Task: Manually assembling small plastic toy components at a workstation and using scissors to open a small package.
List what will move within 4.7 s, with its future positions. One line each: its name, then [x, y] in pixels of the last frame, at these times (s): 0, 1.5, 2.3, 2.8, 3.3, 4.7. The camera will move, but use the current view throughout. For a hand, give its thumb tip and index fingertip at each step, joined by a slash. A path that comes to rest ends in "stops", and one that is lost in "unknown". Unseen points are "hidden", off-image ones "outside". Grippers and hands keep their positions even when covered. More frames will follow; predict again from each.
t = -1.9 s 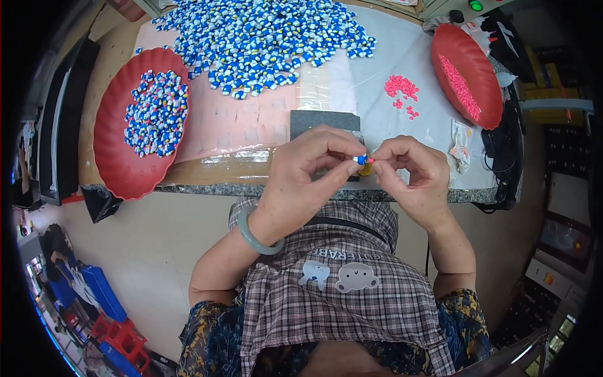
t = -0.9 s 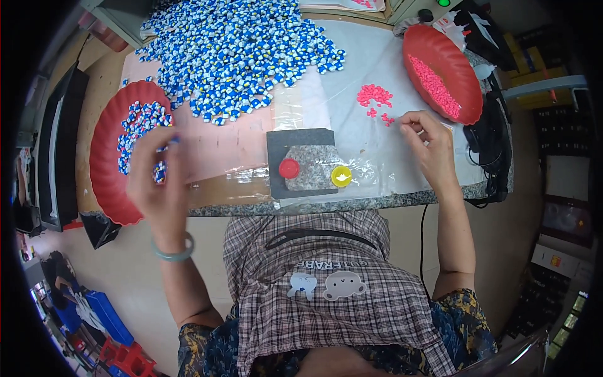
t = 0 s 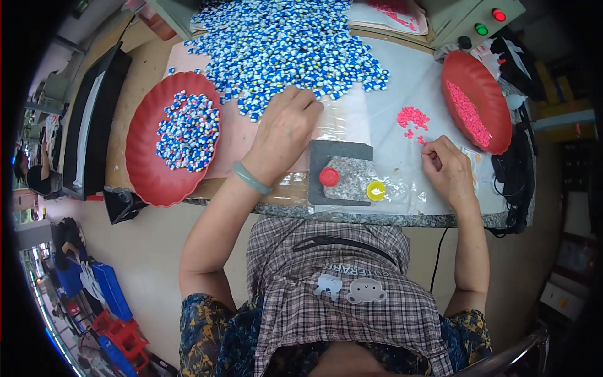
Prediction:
blue and white toy figure: hidden [377, 178] [358, 176] [372, 182] [374, 188] hidden
tiny pink plastic piece: [423, 143] [393, 180] [382, 192] [386, 184] hidden hidden
left hand: [312, 118]/[316, 114] [373, 175]/[381, 168] [351, 182]/[358, 164] [363, 189]/[368, 174] [364, 188]/[371, 179] [286, 117]/[297, 107]
right hand: [428, 155]/[430, 152] [395, 181]/[398, 174] [392, 192]/[391, 187] [386, 186]/[389, 180] [383, 186]/[386, 179] [431, 147]/[435, 145]

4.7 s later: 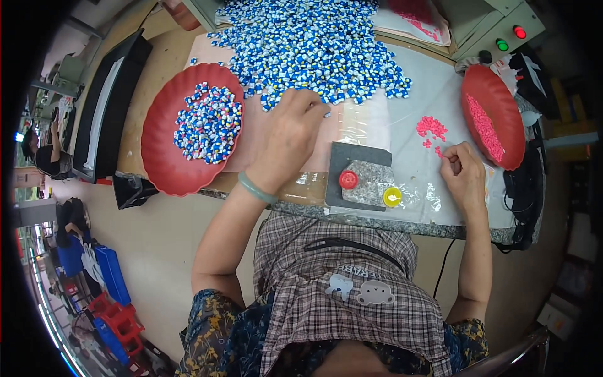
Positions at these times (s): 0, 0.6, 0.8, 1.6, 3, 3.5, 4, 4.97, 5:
red-handled scissors: hidden hidden hidden hidden [549, 203] [549, 203] [538, 200] [437, 223] [436, 225]
blue and white toy figure: [327, 114] [383, 150] [398, 173] [380, 142] [303, 146] [289, 143] [294, 144] [310, 145] [310, 145]
tiny pink plastic piece: [440, 154] [418, 174] [409, 174] [392, 202] stops
left hand: [311, 117]/[323, 107] [373, 143]/[384, 135] [396, 165]/[402, 163] [376, 132]/[381, 127] [300, 149]/[303, 136] [285, 143]/[289, 132] [289, 144]/[292, 134] [309, 146]/[312, 136] [309, 146]/[312, 136]
right hand: [448, 159]/[452, 157] [420, 178]/[421, 173] [413, 179]/[413, 173] [427, 163]/[429, 158] [482, 195]/[484, 190] [552, 201]/[553, 199] [537, 197]/[540, 199] [439, 237]/[451, 216] [438, 239]/[449, 218]

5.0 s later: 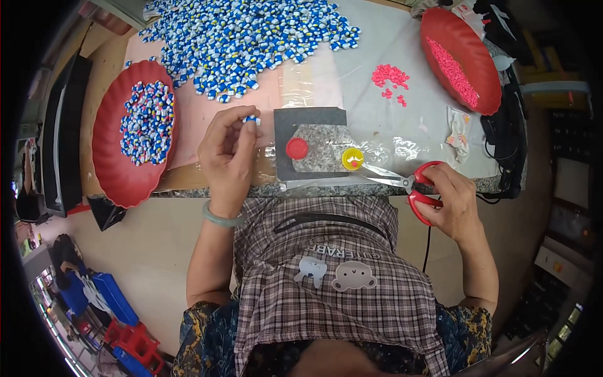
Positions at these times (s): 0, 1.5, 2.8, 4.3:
red-handled scissors: [411, 184] [406, 183] [409, 182] [470, 174]
left hand: [251, 122]/[252, 110] [255, 123]/[256, 111] [259, 122]/[261, 111] [435, 143]/[425, 129]
right hand: [417, 198]/[426, 174] [418, 198]/[424, 172] [416, 198]/[425, 175] [464, 181]/[473, 171]

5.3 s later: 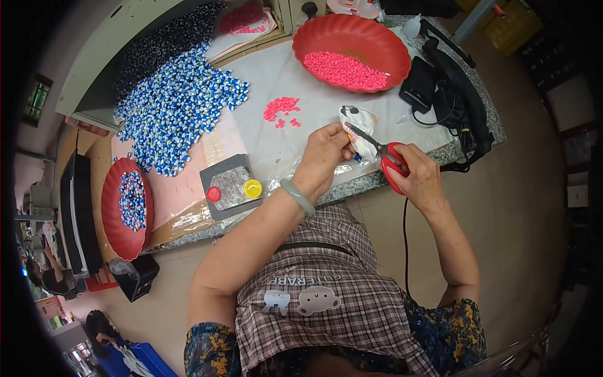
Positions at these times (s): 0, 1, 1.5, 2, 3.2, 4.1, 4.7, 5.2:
red-handled scissors: [383, 151] [393, 151] [394, 153] [393, 163] [498, 111] [499, 101] [399, 161] [387, 164]
crumpled white printed wrapper: [359, 130] [352, 143] [351, 152] [346, 163] [343, 168] [354, 157] [343, 161] [345, 163]
left hand: [351, 132]/[361, 132] [339, 136]/[352, 136] [341, 139]/[351, 137] [352, 155]/[351, 155] [336, 144]/[347, 149] [345, 144]/[356, 139] [339, 143]/[351, 135] [351, 153]/[353, 150]
right hand: [388, 166]/[396, 148] [409, 165]/[414, 142] [411, 167]/[413, 144] [414, 176]/[414, 153] [496, 117]/[505, 113] [500, 106]/[507, 100] [414, 181]/[417, 151] [410, 182]/[412, 152]

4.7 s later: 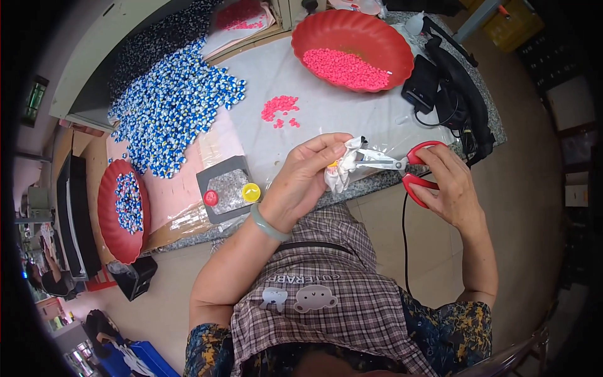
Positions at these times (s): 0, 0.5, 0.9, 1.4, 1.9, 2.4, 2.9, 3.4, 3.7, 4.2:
red-handled scissors: [401, 165] [391, 168] [487, 122] [487, 94] [485, 101] [480, 117] stops
crumpled white printed wrapper: [344, 165] [348, 166] [332, 159] [337, 167] [335, 172] [332, 192] [335, 203] [332, 203] [336, 208] [340, 199]
tiny pink plastic piece: hidden hidden hidden hidden hidden hidden hidden [333, 189] [345, 193] hidden
left hand: [339, 145]/[351, 136] [351, 155]/[353, 151] [336, 143]/[342, 136] [339, 157]/[352, 145] [329, 157]/[342, 141] [318, 174]/[335, 165] [313, 181]/[331, 183] [319, 182]/[324, 171] [325, 185]/[330, 179] [331, 200]/[332, 189]
right hand: [415, 184]/[419, 154] [411, 184]/[414, 155] [488, 134]/[495, 117] [488, 95]/[490, 95] [472, 85]/[470, 77] [339, 187]/[347, 185] [346, 195]/[348, 194] [343, 186]/[339, 185] [359, 188]/[343, 184] [350, 194]/[343, 191]

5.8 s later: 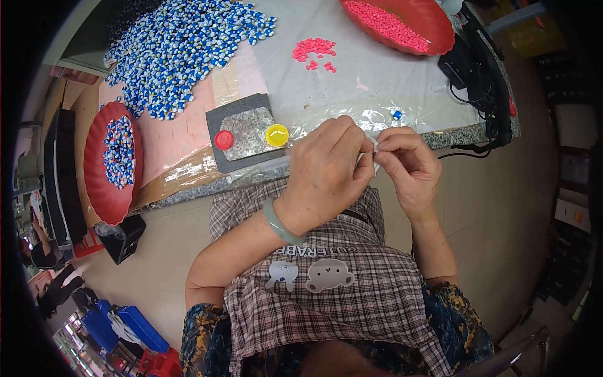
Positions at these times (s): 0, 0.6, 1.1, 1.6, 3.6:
crumpled white printed wrapper: [373, 156] [386, 171] [370, 178] [373, 169] [379, 193]
tiny pink plastic piece: hidden [382, 158] [377, 152] [379, 150] [379, 172]
left hand: [358, 153]/[360, 150] [372, 162]/[371, 157] [370, 159]/[368, 154] [369, 154]/[368, 140] [371, 176]/[376, 155]
right hand: [375, 159]/[379, 147] [387, 139]/[385, 138] [384, 153]/[379, 142] [384, 153]/[385, 137] [387, 165]/[389, 141]

